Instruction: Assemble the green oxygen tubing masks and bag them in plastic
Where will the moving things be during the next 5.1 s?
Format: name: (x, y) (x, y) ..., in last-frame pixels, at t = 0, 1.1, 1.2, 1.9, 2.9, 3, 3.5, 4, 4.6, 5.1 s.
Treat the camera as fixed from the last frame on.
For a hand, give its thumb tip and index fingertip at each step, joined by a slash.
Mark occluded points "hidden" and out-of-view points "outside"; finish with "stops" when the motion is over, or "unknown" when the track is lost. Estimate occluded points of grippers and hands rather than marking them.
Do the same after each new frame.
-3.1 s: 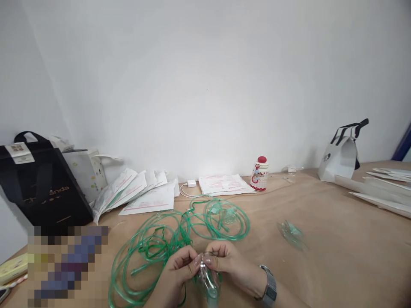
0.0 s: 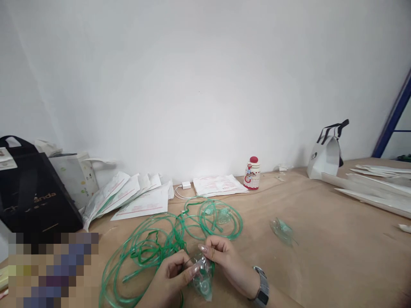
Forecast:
clear oxygen mask with green strap: (203, 276) (204, 283) (204, 283) (199, 282) (200, 287) (201, 287) (202, 283) (200, 282) (203, 275) (199, 283)
left hand: (197, 266)/(188, 278) (202, 284)/(189, 283) (202, 286)/(188, 285) (199, 269)/(184, 279) (201, 270)/(188, 280) (202, 271)/(189, 281) (200, 268)/(192, 274) (196, 263)/(196, 272) (191, 256)/(201, 263) (192, 259)/(196, 278)
right hand: (202, 244)/(209, 257) (199, 256)/(208, 272) (199, 255)/(208, 272) (196, 257)/(204, 265) (194, 260)/(202, 269) (195, 261)/(203, 270) (199, 261)/(203, 262) (199, 249)/(203, 265) (201, 244)/(200, 259) (199, 243)/(196, 254)

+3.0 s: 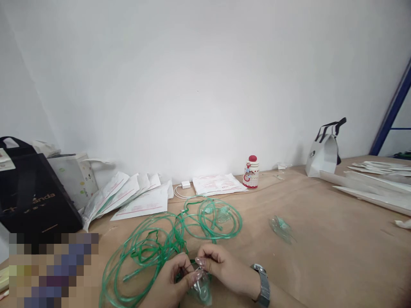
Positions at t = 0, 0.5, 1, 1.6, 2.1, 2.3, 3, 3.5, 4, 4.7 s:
clear oxygen mask with green strap: (201, 284) (202, 280) (200, 279) (203, 273) (199, 280) (195, 276) (194, 275) (196, 277) (191, 278) (191, 280)
coiled green oxygen tubing: (220, 220) (220, 220) (220, 220) (220, 220) (220, 220) (220, 220) (223, 222) (252, 149) (249, 123) (266, 225)
left hand: (202, 269)/(189, 278) (200, 266)/(192, 272) (196, 261)/(196, 269) (191, 254)/(200, 261) (192, 257)/(196, 275) (186, 248)/(192, 268) (182, 247)/(189, 270) (185, 251)/(195, 269) (187, 256)/(191, 245) (216, 191)/(212, 191)
right hand: (195, 259)/(203, 268) (198, 259)/(203, 260) (198, 247)/(203, 262) (201, 242)/(200, 257) (199, 241)/(196, 252) (211, 226)/(207, 222) (230, 242)/(230, 239) (258, 136)/(260, 148) (278, 108)/(269, 126) (277, 203)/(269, 198)

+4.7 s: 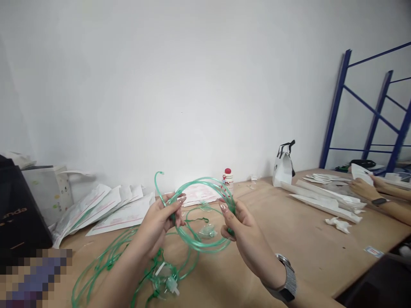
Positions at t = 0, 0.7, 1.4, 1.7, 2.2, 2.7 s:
coiled green oxygen tubing: (202, 214) (207, 247) (190, 254) (184, 260) (176, 254) (183, 245)
left hand: (184, 197)/(183, 198) (196, 238)/(195, 257) (197, 277)/(204, 266) (185, 294)/(194, 292) (168, 283)/(180, 276) (155, 275)/(162, 253)
right hand: (221, 204)/(220, 202) (219, 212)/(211, 216) (210, 229)/(201, 232) (212, 241)/(205, 240) (202, 224)/(201, 228) (212, 227)/(208, 235)

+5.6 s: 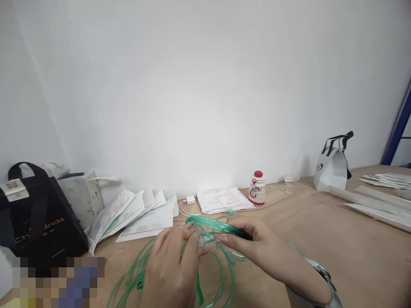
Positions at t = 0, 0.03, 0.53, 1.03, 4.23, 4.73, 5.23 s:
clear oxygen mask with green strap: (198, 240) (198, 239) (200, 236) (201, 236) (210, 188) (227, 207) (211, 220)
coiled green oxygen tubing: (217, 228) (217, 227) (215, 226) (212, 226) (213, 205) (241, 225) (229, 230)
clear and white plastic pouch: hidden hidden hidden hidden (198, 183) (208, 224) (174, 208)
left hand: (196, 244)/(202, 233) (196, 244)/(202, 233) (197, 240)/(205, 233) (198, 238)/(206, 234) (162, 205)/(158, 204) (184, 209)/(177, 197) (152, 197)/(148, 191)

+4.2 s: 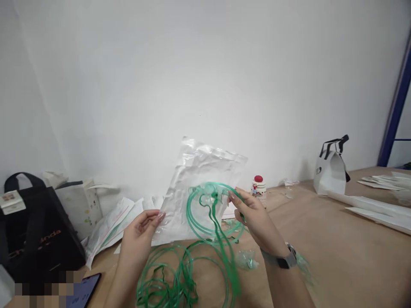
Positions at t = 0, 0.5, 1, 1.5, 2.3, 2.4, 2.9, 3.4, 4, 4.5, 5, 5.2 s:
clear oxygen mask with green strap: (211, 195) (230, 214) (215, 228) (203, 221) (217, 187) (227, 177) (244, 168) (286, 169) (351, 166) (217, 172) (184, 210) (191, 192)
coiled green oxygen tubing: (215, 212) (244, 233) (232, 239) (232, 236) (224, 213) (230, 209) (231, 193) (236, 184) (283, 179) (209, 201) (193, 205) (197, 206)
clear and white plastic pouch: (199, 190) (211, 233) (176, 217) (188, 206) (163, 221) (174, 231) (193, 251) (188, 252) (196, 254) (202, 258) (189, 257) (193, 259)
left hand: (163, 214)/(159, 213) (186, 218)/(178, 205) (153, 207)/(149, 200) (162, 209)/(130, 199) (155, 210)/(151, 208) (161, 211)/(157, 208) (194, 227)/(192, 223) (196, 231)/(194, 226) (200, 236)/(197, 234) (203, 239)/(203, 225) (182, 231)/(183, 226) (189, 228)/(185, 227)
right hand: (230, 190)/(227, 198) (247, 201)/(248, 212) (232, 209)/(231, 219) (221, 209)/(223, 221) (240, 191)/(236, 201) (253, 186)/(249, 197) (268, 178)/(261, 195) (265, 185)/(271, 204) (330, 183)/(315, 196) (239, 183)/(236, 199) (215, 198)/(216, 214) (216, 193)/(217, 207)

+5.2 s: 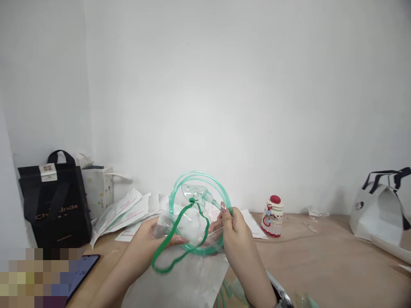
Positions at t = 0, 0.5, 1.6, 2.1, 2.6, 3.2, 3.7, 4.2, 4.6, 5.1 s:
clear oxygen mask with green strap: (196, 197) (217, 221) (224, 222) (206, 221) (194, 223) (214, 221) (214, 214) (199, 239) (196, 269) (187, 250)
coiled green oxygen tubing: (200, 213) (222, 229) (197, 227) (193, 230) (183, 224) (203, 230) (206, 229) (188, 252) (174, 266) (170, 254)
clear and white plastic pouch: (185, 269) (228, 274) (172, 260) (180, 265) (170, 253) (188, 253) (197, 267) (184, 263) (182, 261) (177, 247)
left hand: (187, 234)/(183, 232) (227, 244)/(223, 235) (185, 229)/(185, 227) (184, 231)/(187, 229) (172, 229)/(172, 233) (200, 241)/(204, 232) (190, 214)/(202, 225) (181, 215)/(196, 224) (183, 218)/(184, 240) (172, 205)/(178, 223)
right hand: (222, 204)/(222, 220) (244, 244)/(246, 259) (228, 237)/(219, 202) (217, 236)/(214, 196) (196, 237)/(198, 205) (216, 226)/(219, 205) (217, 220)/(222, 191) (216, 233)/(203, 217) (210, 238)/(196, 241) (217, 215)/(211, 205)

